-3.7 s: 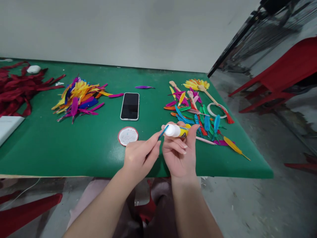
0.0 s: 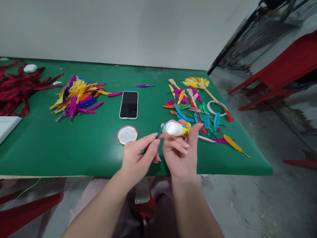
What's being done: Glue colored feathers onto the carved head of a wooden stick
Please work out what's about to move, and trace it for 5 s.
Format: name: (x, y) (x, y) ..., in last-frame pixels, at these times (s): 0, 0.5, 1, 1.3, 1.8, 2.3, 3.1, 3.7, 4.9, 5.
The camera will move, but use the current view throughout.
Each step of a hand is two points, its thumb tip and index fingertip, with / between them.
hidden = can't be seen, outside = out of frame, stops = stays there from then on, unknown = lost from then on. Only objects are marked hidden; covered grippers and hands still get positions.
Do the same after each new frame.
yellow glue stick with white top: (179, 129) (179, 129) (179, 129) (179, 129) (190, 130) (213, 129) (190, 136) stops
blue feather: (158, 134) (160, 134) (161, 135) (163, 139) (156, 135) (154, 131) (150, 128) (149, 130) (141, 138) (141, 138)
wooden stick with carved head and red tassel: hidden hidden hidden hidden (169, 148) (169, 148) (169, 148) (168, 141) (164, 142) (164, 142)
left hand: (158, 143)/(165, 135) (159, 142)/(167, 134) (160, 144)/(167, 139) (163, 147)/(172, 145) (154, 141)/(163, 137) (153, 135)/(160, 133) (150, 132)/(154, 126) (148, 132)/(153, 130) (145, 138)/(144, 143) (144, 138)/(143, 143)
right hand: (202, 123)/(187, 123) (201, 122)/(186, 123) (200, 121)/(186, 124) (201, 119)/(186, 122) (221, 119)/(194, 124) (209, 130)/(211, 126) (183, 138)/(193, 132) (167, 142)/(166, 139) (163, 142)/(160, 135) (163, 142)/(160, 135)

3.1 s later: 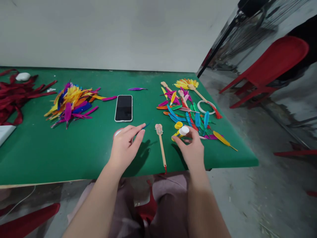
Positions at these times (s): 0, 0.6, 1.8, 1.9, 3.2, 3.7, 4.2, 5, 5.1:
blue feather: (143, 128) (142, 130) (135, 138) (135, 139) (134, 137) (136, 139) stops
wooden stick with carved head and red tassel: (161, 145) (161, 140) (155, 140) (155, 140) (154, 139) (155, 141) stops
left hand: (143, 132)/(146, 126) (141, 132)/(145, 130) (138, 138)/(138, 143) (138, 138)/(137, 143) (136, 135)/(136, 141) (139, 137)/(139, 144) (140, 139)/(139, 146) stops
right hand: (175, 136)/(184, 130) (161, 141)/(160, 138) (156, 141)/(153, 134) (156, 141)/(153, 135) (155, 142)/(153, 136) (153, 140)/(153, 138) (154, 140)/(154, 141) stops

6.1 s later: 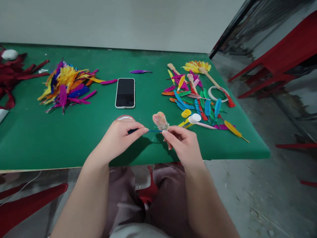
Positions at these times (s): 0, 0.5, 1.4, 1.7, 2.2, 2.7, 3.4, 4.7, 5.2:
blue feather: (143, 131) (137, 124) (151, 110) (154, 109) (149, 107) (144, 111) (144, 110) (146, 105) (146, 107)
wooden stick with carved head and red tassel: (166, 134) (171, 136) (181, 138) (182, 138) (175, 137) (171, 137) (172, 137) (174, 134) (174, 135)
left hand: (148, 129)/(146, 135) (130, 116)/(131, 112) (165, 128)/(164, 132) (166, 129)/(165, 133) (163, 127)/(162, 134) (165, 127)/(162, 131) (164, 124)/(159, 125) (178, 141)/(177, 138) (177, 143)/(176, 141)
right hand: (162, 131)/(163, 136) (166, 129)/(164, 133) (178, 125)/(175, 131) (181, 125)/(178, 133) (175, 124)/(171, 130) (168, 127)/(166, 128) (167, 127)/(167, 124) (173, 127)/(172, 123) (176, 126)/(172, 126)

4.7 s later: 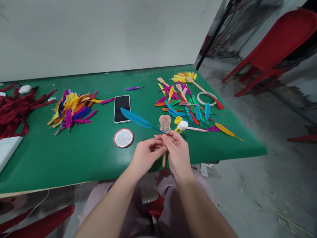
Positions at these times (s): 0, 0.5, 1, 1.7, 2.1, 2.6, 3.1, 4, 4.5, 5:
blue feather: (137, 119) (138, 120) (139, 120) (132, 128) (131, 129) (131, 129) (131, 129) (137, 127) (137, 126) (131, 123)
wooden stick with carved head and red tassel: (164, 141) (165, 142) (165, 143) (161, 146) (162, 148) (162, 148) (162, 149) (167, 150) (168, 149) (165, 144)
left hand: (168, 147)/(169, 144) (168, 149)/(169, 147) (169, 150)/(169, 149) (148, 132)/(147, 131) (148, 132)/(147, 134) (148, 132)/(146, 135) (148, 133)/(146, 136) (164, 144)/(158, 148) (171, 155)/(168, 162) (169, 149)/(169, 157)
right hand: (162, 135)/(162, 132) (164, 134)/(162, 135) (164, 134)/(162, 137) (157, 136)/(157, 138) (157, 137)/(158, 141) (156, 137)/(157, 141) (157, 137)/(158, 141) (163, 136)/(162, 140) (164, 137)/(163, 141) (167, 138)/(163, 133)

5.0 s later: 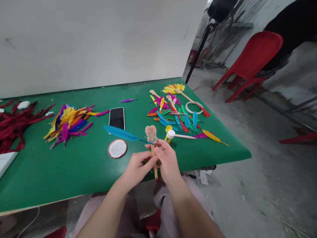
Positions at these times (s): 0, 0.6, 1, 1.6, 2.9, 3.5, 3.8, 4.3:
blue feather: (122, 134) (158, 115) (165, 114) (134, 112) (112, 118) (135, 125) (137, 127) (141, 131)
wooden stick with carved head and red tassel: (153, 152) (143, 146) (143, 145) (142, 146) (143, 145) (152, 152) (152, 155) (153, 158)
green feather: hidden hidden hidden hidden hidden (192, 109) (193, 121) (199, 116)
left hand: (157, 157)/(158, 165) (149, 150)/(148, 151) (149, 150)/(148, 151) (146, 149)/(147, 152) (145, 146)/(149, 148) (157, 151)/(157, 156) (157, 152)/(157, 159) (156, 155)/(156, 165)
right hand: (154, 147)/(152, 141) (162, 142)/(152, 141) (160, 142)/(150, 143) (160, 143)/(149, 144) (198, 119)/(195, 120) (204, 123)/(201, 121) (197, 132)/(196, 131) (201, 136)/(201, 136)

